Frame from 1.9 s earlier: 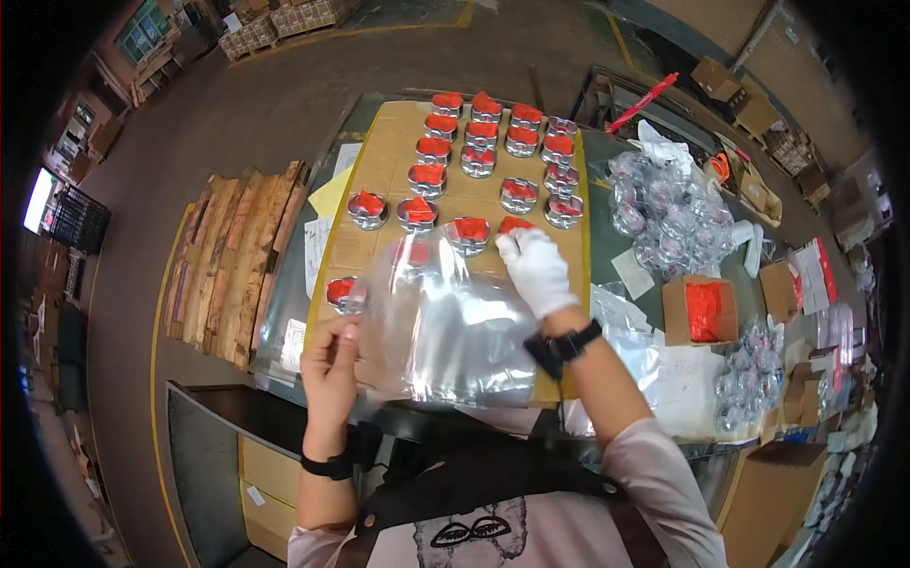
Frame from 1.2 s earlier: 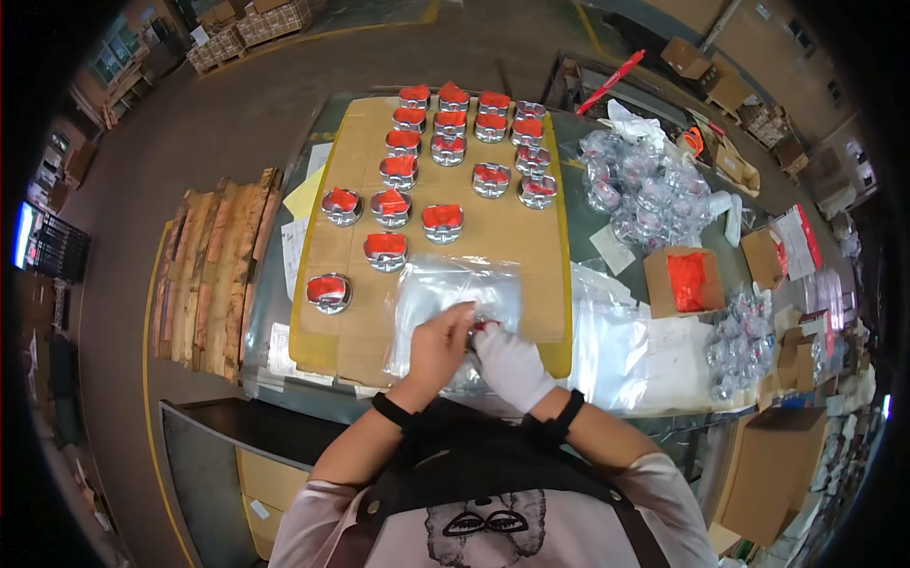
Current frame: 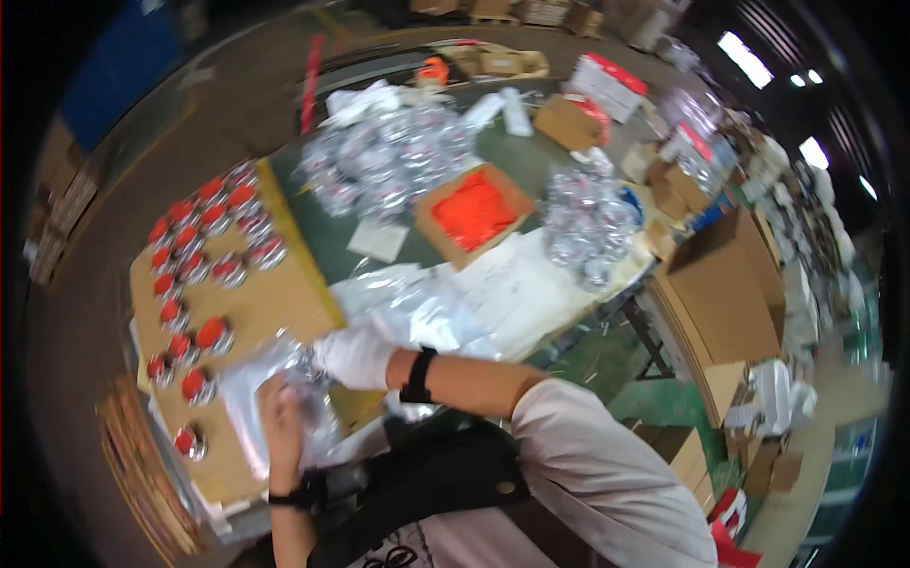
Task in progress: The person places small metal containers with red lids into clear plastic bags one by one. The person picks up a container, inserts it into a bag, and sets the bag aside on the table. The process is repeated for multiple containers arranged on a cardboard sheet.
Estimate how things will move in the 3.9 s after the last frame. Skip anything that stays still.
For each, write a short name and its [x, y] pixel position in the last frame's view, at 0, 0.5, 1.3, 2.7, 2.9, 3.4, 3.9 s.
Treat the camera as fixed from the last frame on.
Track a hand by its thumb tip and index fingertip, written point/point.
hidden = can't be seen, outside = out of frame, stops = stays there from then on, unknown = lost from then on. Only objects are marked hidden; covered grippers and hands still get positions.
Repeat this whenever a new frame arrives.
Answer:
metal container with red top: [311, 364] [605, 259] hidden hidden hidden hidden hidden
metal container with red top: [215, 337] [215, 337] [214, 335] hidden [335, 368] [406, 335] [569, 217]
clear plastic bag: [307, 365] [602, 257] hidden hidden hidden hidden hidden
clear plastic bag: hidden [279, 393] [186, 463] [375, 358] [330, 370] [407, 334] [568, 214]
left hand: [290, 395]/[285, 377] [307, 416]/[292, 421] [189, 498]/[191, 491] [364, 378]/[353, 364] [359, 395]/[338, 385] [275, 392]/[266, 381] [302, 398]/[298, 405]
right hand: [332, 364]/[328, 356] [590, 257]/[594, 256] [210, 358]/[216, 351] [360, 362]/[351, 340] [362, 386]/[341, 378] [412, 339]/[402, 324] [556, 221]/[559, 216]

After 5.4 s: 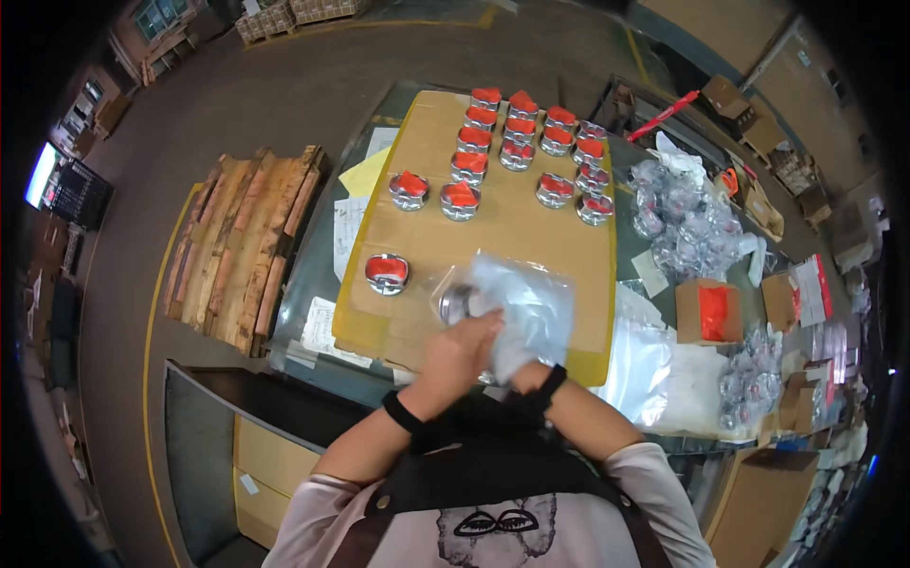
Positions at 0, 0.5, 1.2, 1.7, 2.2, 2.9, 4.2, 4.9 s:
metal container with red top: [458, 304] [443, 300] [516, 313] [722, 391] hidden hidden hidden hidden
metal container with red top: [387, 273] [387, 273] [387, 273] [387, 273] [387, 273] [396, 271] [410, 299] [745, 394]
clear plastic bag: [462, 305] [449, 307] [503, 314] [718, 390] hidden hidden hidden hidden
clear plastic bag: hidden hidden hidden [540, 322] [539, 332] [304, 288] [410, 301] [742, 392]
left hand: [478, 319]/[476, 305] [444, 322]/[438, 310] [483, 316]/[491, 308] [566, 347]/[557, 334] [528, 331]/[522, 323] [311, 321]/[314, 312] [406, 327]/[401, 315] [508, 338]/[501, 319]
right hand: [465, 320]/[466, 321] [451, 305]/[459, 286] [520, 322]/[515, 306] [706, 401]/[705, 401] [558, 334]/[557, 338] [407, 269]/[404, 269] [426, 317]/[419, 308] [752, 375]/[754, 371]

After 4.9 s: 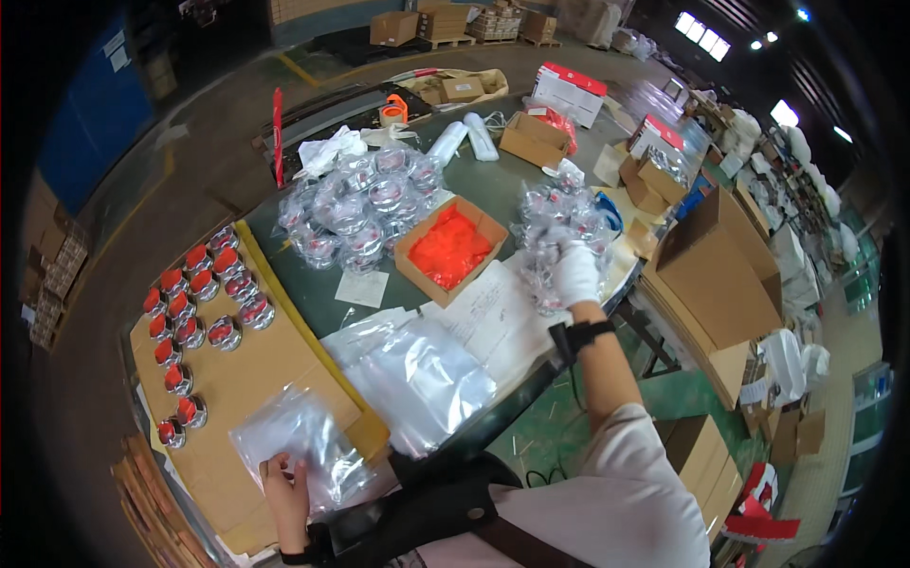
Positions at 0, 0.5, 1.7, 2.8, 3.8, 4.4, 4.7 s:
metal container with red top: [257, 312] [257, 312] [243, 493] [243, 518] [569, 234] hidden hidden
clear plastic bag: [296, 443] [299, 443] [245, 489] [253, 512] [563, 233] hidden hidden
clear plastic bag: hidden hidden hidden hidden hidden [292, 445] [262, 460]
left hand: [300, 468]/[284, 460] [309, 445]/[303, 449] [240, 480]/[248, 475] [274, 521]/[264, 521] [296, 456]/[282, 449] [300, 461]/[298, 461] [268, 486]/[256, 476]
right hand: [547, 252]/[548, 244] [377, 377]/[377, 359] [267, 493]/[264, 478] [259, 502]/[254, 499] [552, 240]/[554, 234] [367, 367]/[366, 357] [265, 462]/[275, 459]

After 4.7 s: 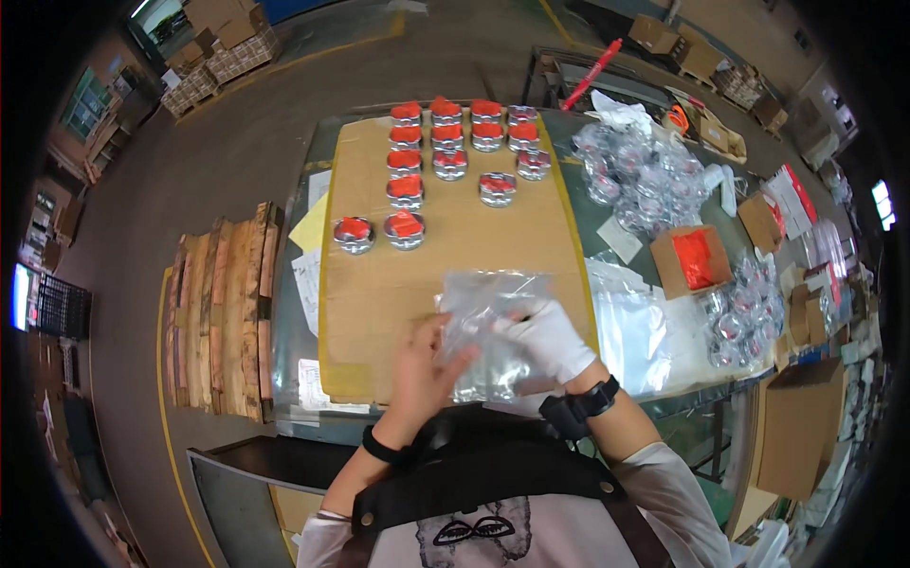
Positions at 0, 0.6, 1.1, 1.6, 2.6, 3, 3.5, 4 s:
metal container with red top: [404, 229] [403, 234] [378, 335] [391, 348] [582, 328] [752, 318] hidden hidden
clear plastic bag: [483, 319] [342, 310] [357, 321] [373, 346] [568, 328] [748, 316] hidden hidden
clear plastic bag: hidden hidden hidden hidden hidden [489, 326] [499, 332] [276, 326]
left hand: [471, 347]/[458, 330] [342, 321]/[341, 323] [382, 340]/[384, 325] [342, 341]/[355, 333] [413, 352]/[410, 324] [519, 327]/[506, 324] [474, 338]/[473, 336] [248, 350]/[254, 348]
right hand: [490, 323]/[493, 327] [409, 239]/[412, 239] [382, 343]/[385, 343] [393, 350]/[406, 326] [587, 339]/[578, 330] [738, 315]/[740, 314] [501, 332]/[502, 331] [498, 187]/[502, 191]

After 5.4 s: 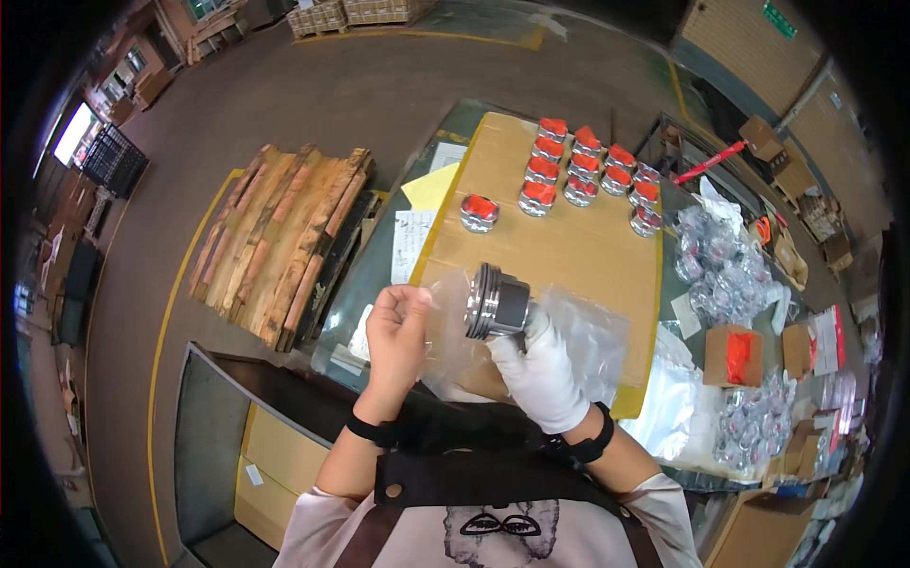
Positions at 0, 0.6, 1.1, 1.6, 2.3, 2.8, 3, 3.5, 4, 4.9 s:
metal container with red top: [498, 302] [475, 332] [455, 324] [526, 308] [500, 292] [476, 327] [475, 327] [460, 320] [753, 401] hidden
clear plastic bag: [449, 334] [438, 331] [430, 316] [504, 359] [498, 301] [477, 325] [473, 326] [455, 320] [750, 398] hidden
left hand: [424, 292]/[426, 290] [461, 312]/[476, 324] [461, 333]/[459, 328] [490, 322]/[498, 328] [512, 328]/[516, 312] [459, 323]/[466, 309] [458, 347]/[458, 337] [460, 350]/[456, 334] [572, 359]/[565, 348] [573, 343]/[574, 332]
right hand: [494, 337]/[505, 309] [477, 352]/[481, 335] [463, 356]/[464, 345] [521, 331]/[523, 318] [497, 313]/[500, 308] [489, 342]/[505, 324] [483, 343]/[479, 332] [463, 334]/[460, 329] [745, 408]/[748, 404] [595, 335]/[593, 338]

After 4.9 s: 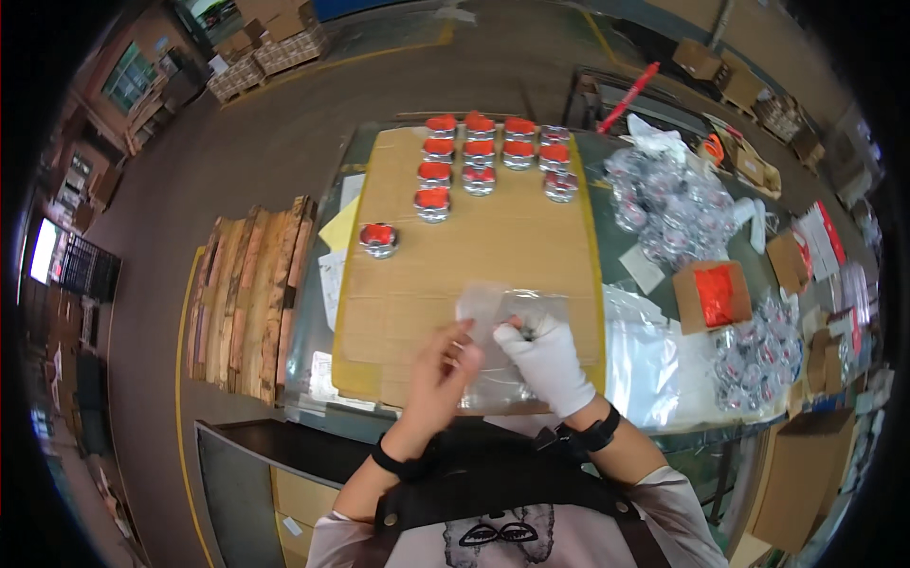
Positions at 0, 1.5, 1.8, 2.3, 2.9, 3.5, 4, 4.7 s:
metal container with red top: [432, 203] [388, 334] [418, 331] [395, 349] [747, 345] hidden hidden hidden
metal container with red top: [378, 239] [378, 239] [378, 239] [378, 239] [378, 239] [378, 239] [381, 247] [393, 324]
clear plastic bag: [493, 329] [393, 337] [418, 335] [393, 351] [744, 343] hidden hidden hidden
clear plastic bag: hidden hidden hidden hidden [500, 335] [449, 313] [299, 297] [388, 333]
left hand: [473, 345]/[476, 332] [359, 333]/[381, 326] [414, 360]/[410, 353] [394, 360]/[387, 345] [532, 342]/[518, 337] [391, 338]/[405, 332] [319, 333]/[318, 320] [407, 351]/[418, 343]
right hand: [494, 331]/[497, 333] [394, 376]/[398, 355] [422, 349]/[419, 329] [408, 350]/[412, 346] [735, 345]/[738, 342] [410, 340]/[418, 342] [386, 246]/[393, 247] [393, 332]/[392, 330]

